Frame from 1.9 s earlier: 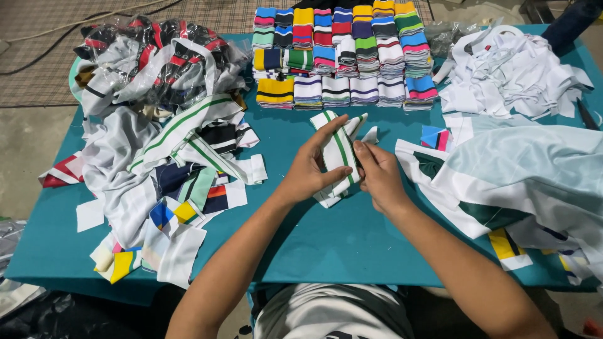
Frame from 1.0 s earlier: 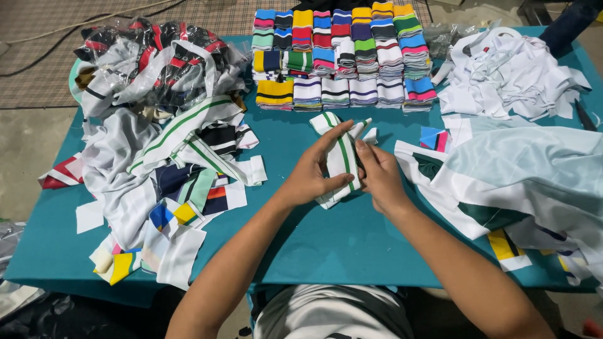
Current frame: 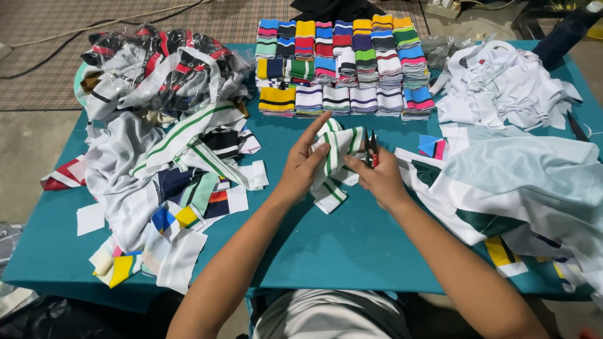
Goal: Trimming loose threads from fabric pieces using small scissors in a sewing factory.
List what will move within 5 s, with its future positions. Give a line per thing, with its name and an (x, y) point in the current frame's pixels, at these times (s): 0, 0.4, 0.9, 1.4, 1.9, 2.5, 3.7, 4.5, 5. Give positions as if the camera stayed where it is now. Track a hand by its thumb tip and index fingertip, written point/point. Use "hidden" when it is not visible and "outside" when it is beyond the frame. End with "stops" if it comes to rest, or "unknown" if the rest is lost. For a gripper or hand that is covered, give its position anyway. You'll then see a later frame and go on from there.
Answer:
white fabric strip with green stripes: (335, 153) (328, 142) (311, 131) (321, 156) (321, 157) (335, 164) (330, 167) (316, 153) (320, 150)
red-handled thread snips: (372, 152) (374, 156) (443, 122) (402, 141) (389, 146) (381, 147) (355, 151) (347, 167) (350, 170)
left hand: (326, 142)/(327, 112) (312, 139)/(306, 95) (307, 137)/(304, 105) (309, 139)/(315, 119) (319, 157)/(317, 105) (326, 146)/(333, 121) (331, 153)/(319, 118) (308, 145)/(302, 106) (329, 157)/(314, 103)
right hand: (346, 155)/(352, 157) (355, 172)/(353, 167) (407, 124)/(414, 118) (389, 133)/(389, 133) (374, 142)/(375, 144) (359, 147)/(362, 144) (365, 144)/(355, 170) (353, 157)/(334, 158) (348, 156)/(337, 176)

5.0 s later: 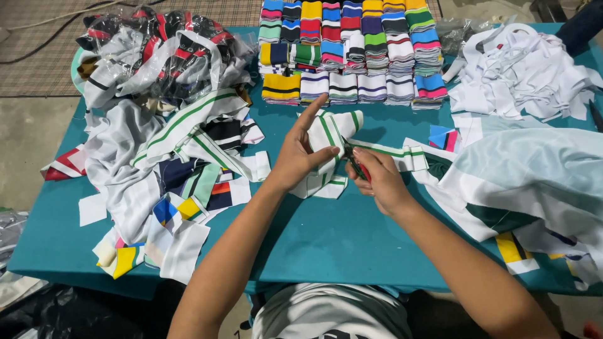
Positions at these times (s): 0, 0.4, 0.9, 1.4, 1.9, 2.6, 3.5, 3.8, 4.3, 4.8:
white fabric strip with green stripes: (326, 141) (328, 139) (327, 138) (331, 141) (333, 144) (334, 145) (337, 147) (337, 147) (338, 148) (340, 150)
left hand: (335, 149)/(320, 91) (343, 148)/(324, 95) (341, 147)/(321, 94) (345, 151)/(326, 95) (348, 155)/(331, 97) (350, 157)/(333, 98) (347, 161)/(333, 99) (346, 159)/(334, 99) (350, 163)/(339, 103) (354, 166)/(344, 104)
right hand: (355, 148)/(343, 169) (352, 143)/(347, 175) (352, 143)/(349, 176) (354, 143)/(350, 174) (355, 146)/(346, 163) (356, 144)/(352, 169) stops

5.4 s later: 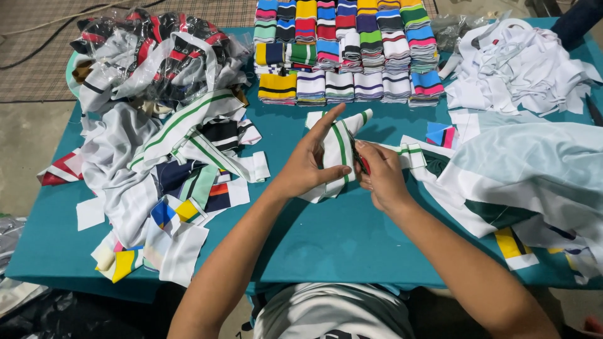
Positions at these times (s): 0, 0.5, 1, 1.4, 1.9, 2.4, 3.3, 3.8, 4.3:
red-handled thread snips: (362, 161) (362, 161) (362, 161) (362, 161) (361, 160) (360, 159) (374, 135) (379, 136) (384, 127)
left hand: (352, 168)/(342, 105) (353, 172)/(343, 106) (351, 174)/(343, 105) (351, 176)/(344, 105) (351, 176)/(347, 104) (348, 175)/(345, 107) (332, 142)/(340, 108) (335, 144)/(335, 116) (328, 138)/(325, 100)
right hand: (357, 139)/(354, 167) (357, 139)/(354, 166) (356, 140)/(353, 164) (358, 140)/(353, 163) (357, 139)/(355, 163) (355, 139)/(353, 168) (359, 138)/(364, 150) (361, 137)/(366, 143) (387, 128)/(369, 126)

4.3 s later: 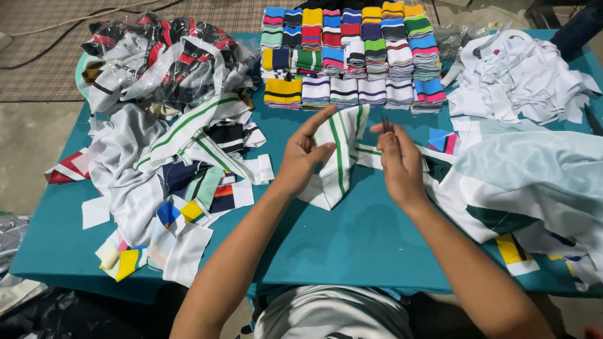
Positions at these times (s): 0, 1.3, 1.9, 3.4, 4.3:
red-handled thread snips: (387, 132) (356, 159) (356, 159) (362, 162) (363, 163)
left hand: (333, 142)/(331, 105) (346, 152)/(329, 104) (347, 152)/(331, 105) (354, 162)/(341, 111) (357, 165)/(345, 111)
right hand: (391, 133)/(372, 130) (358, 144)/(357, 173) (358, 143)/(359, 171) (363, 142)/(362, 169) (365, 142)/(361, 170)

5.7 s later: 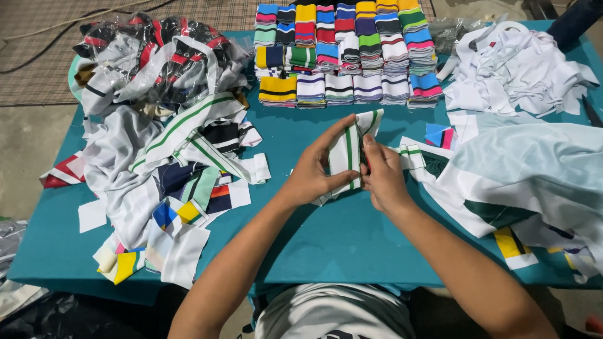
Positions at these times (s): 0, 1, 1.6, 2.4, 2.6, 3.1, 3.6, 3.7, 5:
white fabric strip with green stripes: (346, 153) (347, 151) (339, 156) (330, 156) (327, 153) (338, 145) stops
red-handled thread snips: (364, 160) (385, 130) (377, 141) (359, 150) (347, 157) (353, 156) (352, 157) (352, 157) (357, 161)
left hand: (358, 172)/(353, 114) (339, 155)/(342, 126) (321, 131)/(325, 157) (334, 142)/(324, 128) (332, 141)/(320, 118) (345, 152)/(333, 108) (349, 152)/(326, 104) stops
right hand: (366, 134)/(362, 165) (366, 132)/(373, 141) (358, 139)/(365, 139) (370, 133)/(343, 161) (356, 142)/(339, 176) (354, 138)/(356, 171) (356, 140)/(353, 165) (356, 139)/(352, 166) (357, 140)/(357, 168)

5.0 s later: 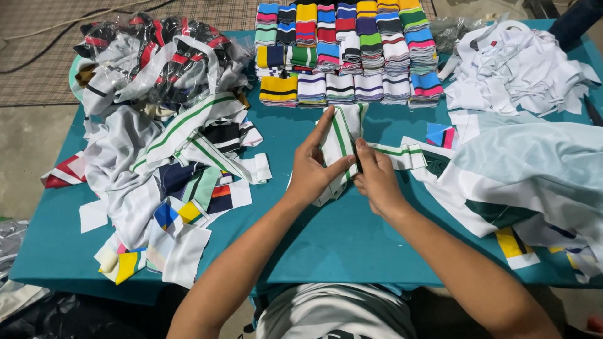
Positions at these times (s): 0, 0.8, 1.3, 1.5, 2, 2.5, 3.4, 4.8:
white fabric strip with green stripes: (340, 145) (344, 148) (345, 149) (346, 149) (348, 152) (350, 152) (353, 155) (348, 158)
red-handled thread snips: (358, 160) (362, 162) (363, 163) (364, 163) (366, 163) (367, 164) (369, 164) (391, 131)
left hand: (351, 156)/(329, 106) (355, 161)/(334, 109) (358, 163)/(339, 110) (360, 165)/(341, 112) (363, 170)/(346, 114) (363, 170)/(347, 114) (366, 174)/(353, 114) (342, 141)/(344, 128)
right hand: (359, 140)/(358, 167) (361, 136)/(361, 167) (361, 135)/(366, 167) (363, 135)/(364, 167) (365, 133)/(368, 167) (364, 134)/(369, 169) (366, 132)/(363, 169) (361, 139)/(371, 136)

